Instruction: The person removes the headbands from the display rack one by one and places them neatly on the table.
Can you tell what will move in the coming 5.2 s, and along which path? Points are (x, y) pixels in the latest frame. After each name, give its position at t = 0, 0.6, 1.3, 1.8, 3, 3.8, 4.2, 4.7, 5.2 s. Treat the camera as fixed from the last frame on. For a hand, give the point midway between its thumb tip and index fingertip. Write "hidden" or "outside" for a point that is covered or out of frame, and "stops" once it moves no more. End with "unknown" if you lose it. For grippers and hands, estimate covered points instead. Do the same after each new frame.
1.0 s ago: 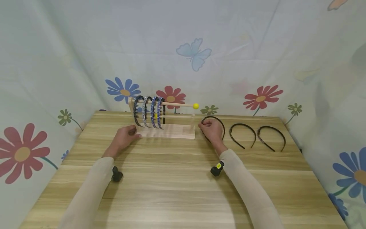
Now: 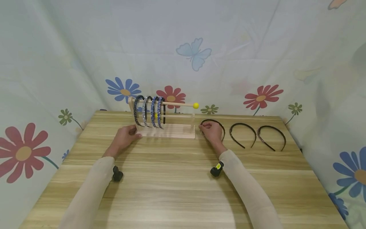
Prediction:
blue rhinestone headband: (161, 112) (161, 112) (161, 112) (161, 112) (161, 112) (161, 112) (162, 111) (166, 107) (168, 105)
right hand: (197, 126) (200, 120) (202, 112) (189, 111) (159, 114) (156, 116) (158, 115) (162, 112) (164, 110)

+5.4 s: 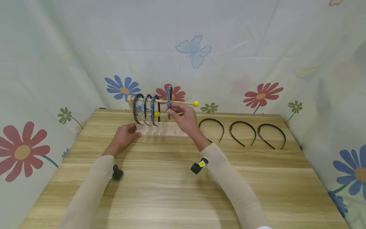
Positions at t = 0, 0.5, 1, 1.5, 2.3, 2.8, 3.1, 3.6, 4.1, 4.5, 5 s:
blue rhinestone headband: (170, 102) (177, 99) (189, 98) (200, 98) (229, 103) (247, 112) (258, 120) (274, 134) (287, 144) (291, 154) (292, 161)
right hand: (165, 108) (172, 105) (183, 104) (194, 104) (219, 107) (236, 114) (244, 119) (258, 130) (268, 138) (271, 147) (269, 152)

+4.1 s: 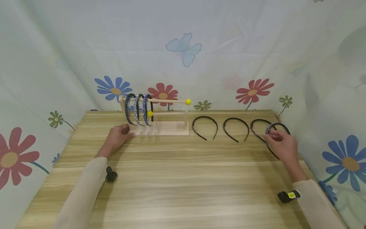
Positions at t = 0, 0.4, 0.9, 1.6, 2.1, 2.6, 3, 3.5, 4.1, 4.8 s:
blue rhinestone headband: (278, 139) (283, 148) (284, 155) (283, 159) stops
right hand: (261, 133) (264, 142) (262, 147) (261, 152) (260, 152) (263, 145) (249, 131) (223, 120) (195, 113) (163, 111)

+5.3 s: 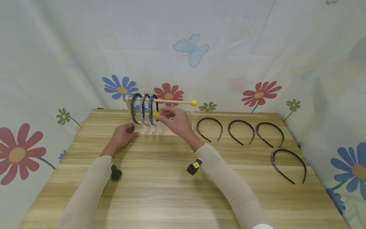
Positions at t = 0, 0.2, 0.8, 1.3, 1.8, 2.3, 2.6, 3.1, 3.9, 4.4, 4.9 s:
blue rhinestone headband: (153, 109) (153, 109) (153, 110) (154, 109) (157, 106) (161, 103) (163, 102) (167, 98) (181, 94) (189, 94) (196, 97)
right hand: (156, 114) (152, 114) (147, 113) (149, 114) (153, 112) (157, 109) (158, 108) (163, 104) (174, 101) (181, 101) (187, 103)

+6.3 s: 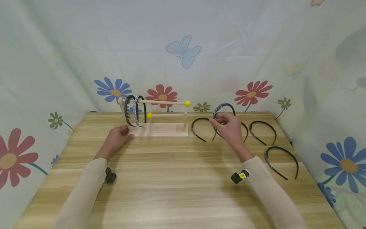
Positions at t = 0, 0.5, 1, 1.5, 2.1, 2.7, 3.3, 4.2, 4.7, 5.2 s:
blue rhinestone headband: (224, 118) (232, 127) (240, 135) (244, 143) (245, 151) (246, 156) (247, 158) stops
right hand: (208, 119) (216, 126) (223, 132) (226, 139) (227, 145) (228, 150) (227, 152) (227, 151) (227, 141) (214, 129)

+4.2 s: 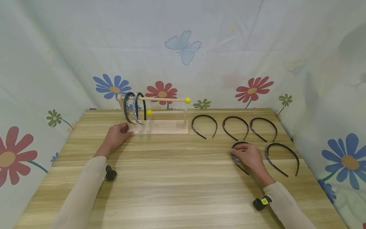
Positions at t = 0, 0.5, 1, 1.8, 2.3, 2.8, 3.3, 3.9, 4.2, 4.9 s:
right hand: (228, 149) (228, 138) (215, 126) (182, 113) (161, 110) (142, 107) (134, 110) (132, 110) (133, 110) (136, 105)

